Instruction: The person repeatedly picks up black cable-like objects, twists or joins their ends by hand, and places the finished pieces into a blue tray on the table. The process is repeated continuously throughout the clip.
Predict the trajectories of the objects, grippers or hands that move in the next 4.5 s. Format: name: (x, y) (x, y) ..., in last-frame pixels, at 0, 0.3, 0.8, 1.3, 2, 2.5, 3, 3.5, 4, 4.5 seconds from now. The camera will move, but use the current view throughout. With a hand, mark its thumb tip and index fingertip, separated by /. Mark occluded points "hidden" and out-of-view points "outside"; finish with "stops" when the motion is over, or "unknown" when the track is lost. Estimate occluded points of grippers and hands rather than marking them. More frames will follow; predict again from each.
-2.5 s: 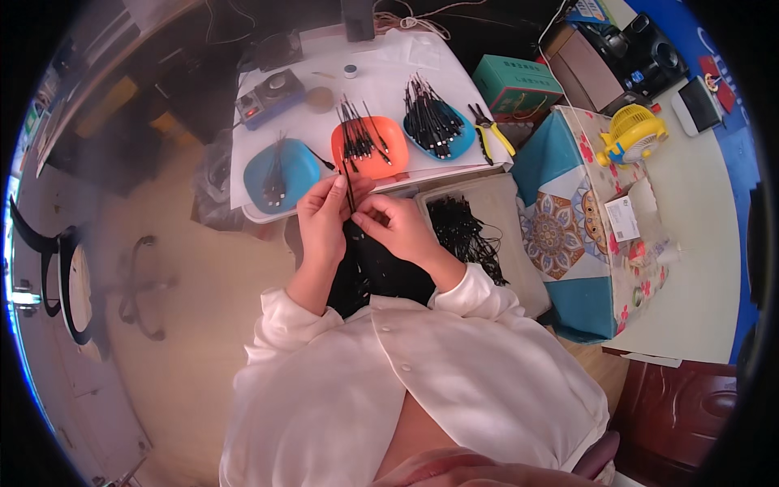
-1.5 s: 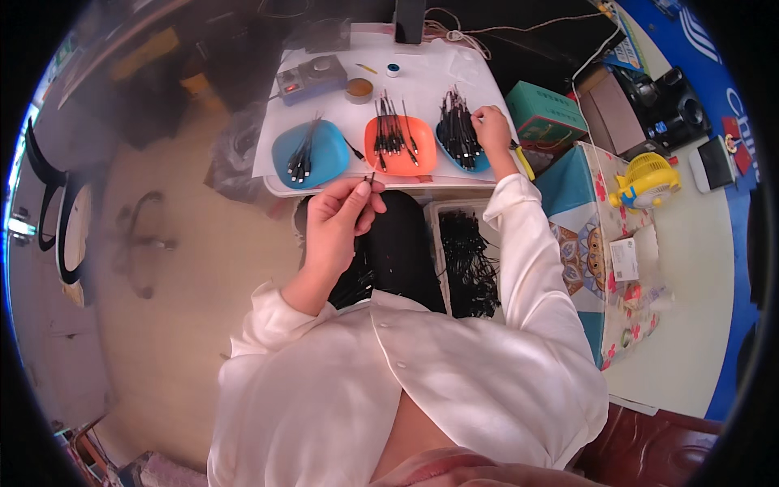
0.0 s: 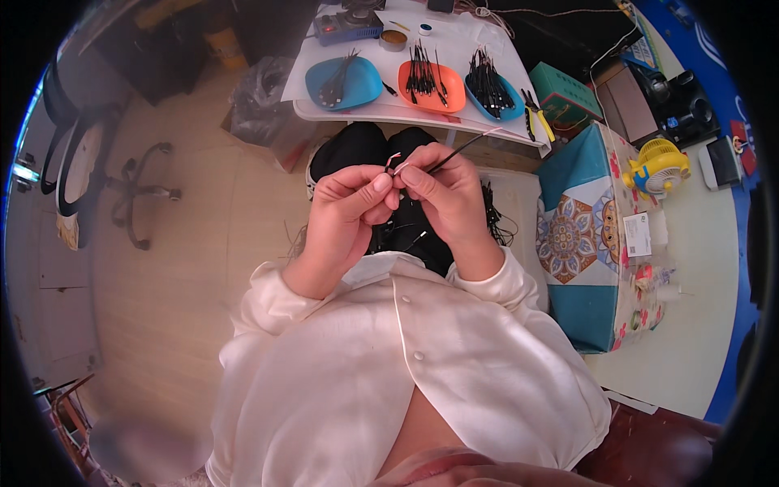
bunch of black cables with stripped ends: (382, 191) (380, 192) (384, 193) (384, 194) (387, 202) (389, 209) (372, 178) (381, 187) stops
short black cable with silver plug: (448, 157) (427, 228) (450, 158) (450, 161) (440, 171) (432, 158) (386, 187) hidden hidden hidden
left hand: (381, 174)/(396, 176) (376, 177)/(389, 185) (384, 180)/(399, 189) (382, 187)/(399, 189) (388, 193)/(404, 194) (393, 204)/(403, 203) (369, 168)/(383, 161) (381, 176)/(389, 170) (380, 177)/(393, 173) (378, 178)/(390, 177)
right hand: (409, 171)/(406, 169) (395, 189)/(399, 184) (402, 173)/(401, 164) (404, 176)/(402, 173) (410, 179)/(406, 175) (402, 187)/(403, 187) (384, 201)/(381, 235) (406, 172)/(402, 160) (399, 176)/(398, 169) (398, 179)/(397, 172)

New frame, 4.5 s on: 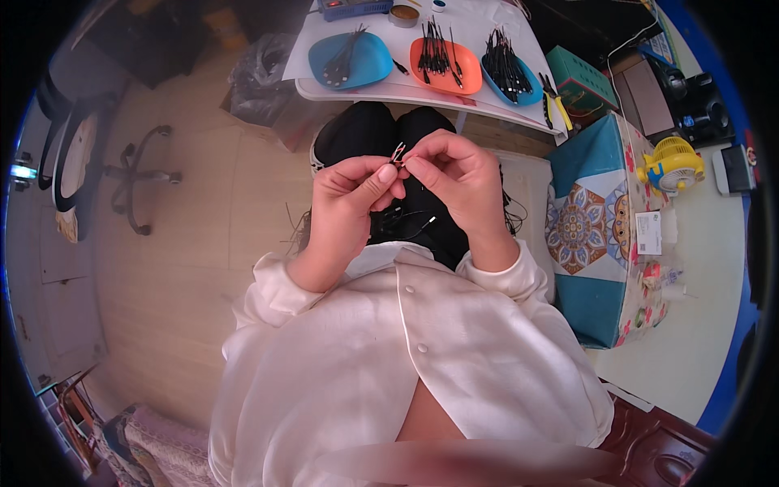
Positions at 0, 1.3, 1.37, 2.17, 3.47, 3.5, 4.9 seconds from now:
bunch of black cables with stripped ends: (388, 178) (252, 227) (253, 234) (300, 216) (397, 176) (397, 176) (408, 196)
long black cable: hidden (333, 223) (333, 224) (361, 258) hidden hidden hidden
left hand: (390, 167)/(403, 166) (224, 184)/(238, 178) (223, 196)/(236, 190) (271, 181)/(287, 176) (397, 168)/(406, 158) (400, 170)/(408, 159) (405, 189)/(421, 192)
right hand: (412, 168)/(410, 161) (349, 225)/(345, 217) (349, 228)/(347, 220) (392, 258)/(396, 252) (431, 155)/(428, 147) (431, 159)/(427, 150) (437, 189)/(431, 181)

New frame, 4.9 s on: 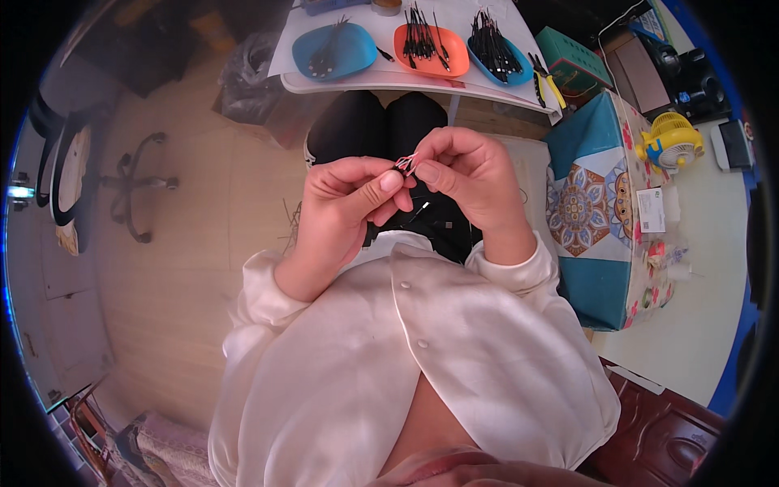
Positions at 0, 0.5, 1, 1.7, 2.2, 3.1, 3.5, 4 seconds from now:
bunch of black cables with stripped ends: (394, 178) (394, 184) (400, 195) (404, 189) (396, 177) (400, 185) stops
left hand: (391, 171)/(407, 173) (393, 180)/(408, 179) (402, 192)/(415, 189) (409, 186)/(419, 189) (393, 172)/(405, 173) (403, 184)/(419, 178) (406, 182)/(416, 173) (401, 182)/(413, 188)
right hand: (424, 168)/(417, 161) (418, 172)/(416, 166) (417, 174)/(410, 174) (412, 162)/(411, 164) (413, 157)/(405, 154) (415, 154)/(407, 164) (413, 156)/(404, 160) (410, 163)/(407, 165)

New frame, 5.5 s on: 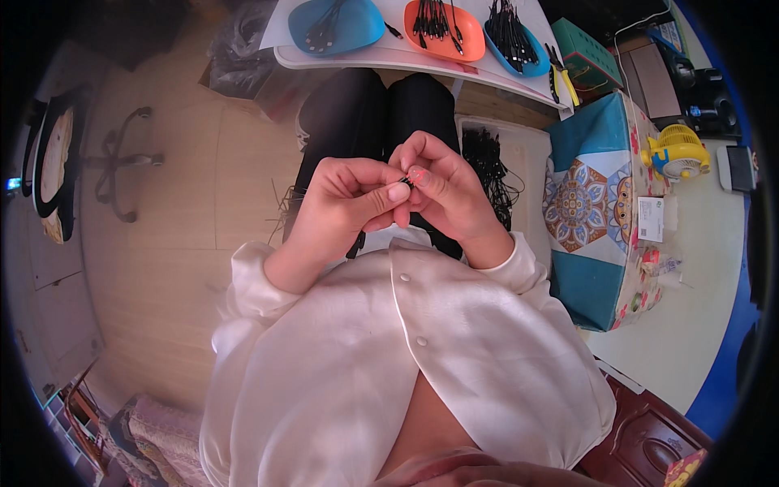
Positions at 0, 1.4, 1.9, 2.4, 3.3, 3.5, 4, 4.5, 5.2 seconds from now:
bunch of black cables with stripped ends: (397, 190) (382, 202) (390, 195) (378, 198) (393, 203) (393, 202) (384, 213) (379, 207) (375, 217)
left hand: (404, 184)/(414, 193) (396, 200)/(401, 210) (383, 198)/(399, 185) (398, 201)/(402, 197) (396, 203)/(409, 196) (395, 209)/(403, 197) (388, 203)/(397, 207) (375, 191)/(386, 197) (394, 223)/(403, 220)
right hand: (417, 170)/(405, 166) (418, 199)/(422, 183) (416, 183)/(419, 191) (426, 194)/(428, 178) (427, 208)/(430, 200) (434, 207)/(432, 184) (415, 205)/(421, 194) (417, 207)/(419, 178) (418, 214)/(410, 221)

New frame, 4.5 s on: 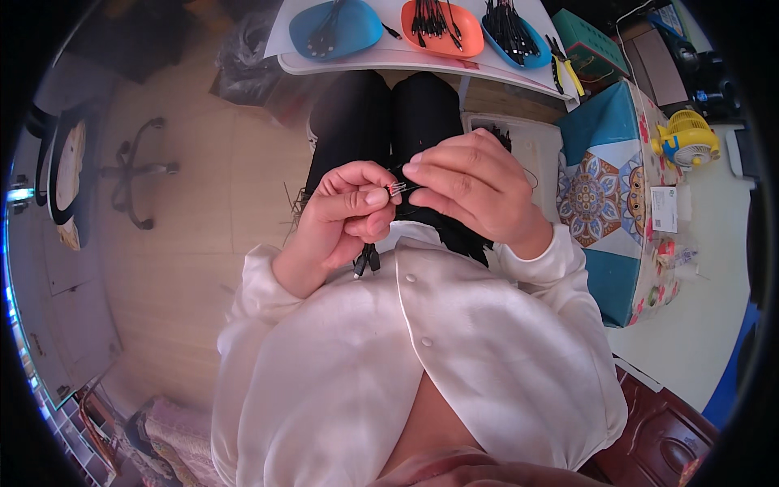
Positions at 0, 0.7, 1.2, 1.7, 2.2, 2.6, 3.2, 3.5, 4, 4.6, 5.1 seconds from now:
bunch of black cables with stripped ends: (381, 203) (378, 213) (392, 214) (394, 218) (402, 209) (414, 169) outside outside outside outside outside
left hand: (377, 188)/(388, 193) (396, 218)/(405, 216) (399, 206)/(409, 199) (393, 207)/(405, 201) (405, 209)/(417, 204) (419, 170)/(429, 166) outside outside outside outside outside
right hand: (419, 202)/(417, 173) (419, 209)/(413, 216) (425, 206)/(429, 196) (425, 212)/(428, 197) (429, 219)/(431, 201) (436, 176)/(445, 157) (411, 133)/(414, 130) stops

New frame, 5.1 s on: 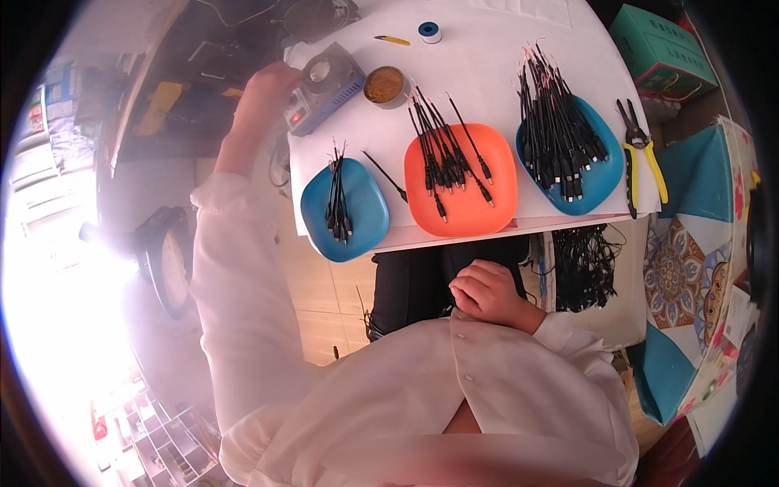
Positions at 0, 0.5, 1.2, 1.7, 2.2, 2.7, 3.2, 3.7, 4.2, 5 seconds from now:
bunch of black cables with stripped ends: (301, 82) (304, 75) (273, 100) outside (615, 343) (589, 255) hidden hidden hidden hidden
short black connector cable: hidden hidden hidden hidden hidden hidden hidden (346, 189) (291, 208) (427, 252)
short black cable with thick plug: (471, 140) (471, 140) (471, 140) (471, 140) (471, 140) (471, 140) (471, 140) (471, 140) (471, 140) (444, 239)
left hand: (296, 83)/(298, 75) (300, 77)/(303, 75) (268, 96)/(267, 86) outside (426, 331)/(436, 295) (349, 299)/(356, 284) (350, 294)/(356, 280) (339, 169)/(332, 165) (280, 191)/(280, 186) (419, 235)/(430, 225)
right hand: (457, 288)/(459, 286) (456, 288)/(461, 287) (456, 287)/(461, 286) (390, 415)/(382, 378) (633, 334)/(626, 324) (595, 252)/(595, 252) (570, 228)/(571, 227) (542, 249)/(547, 248) (496, 149)/(510, 151) (450, 259)/(460, 250)

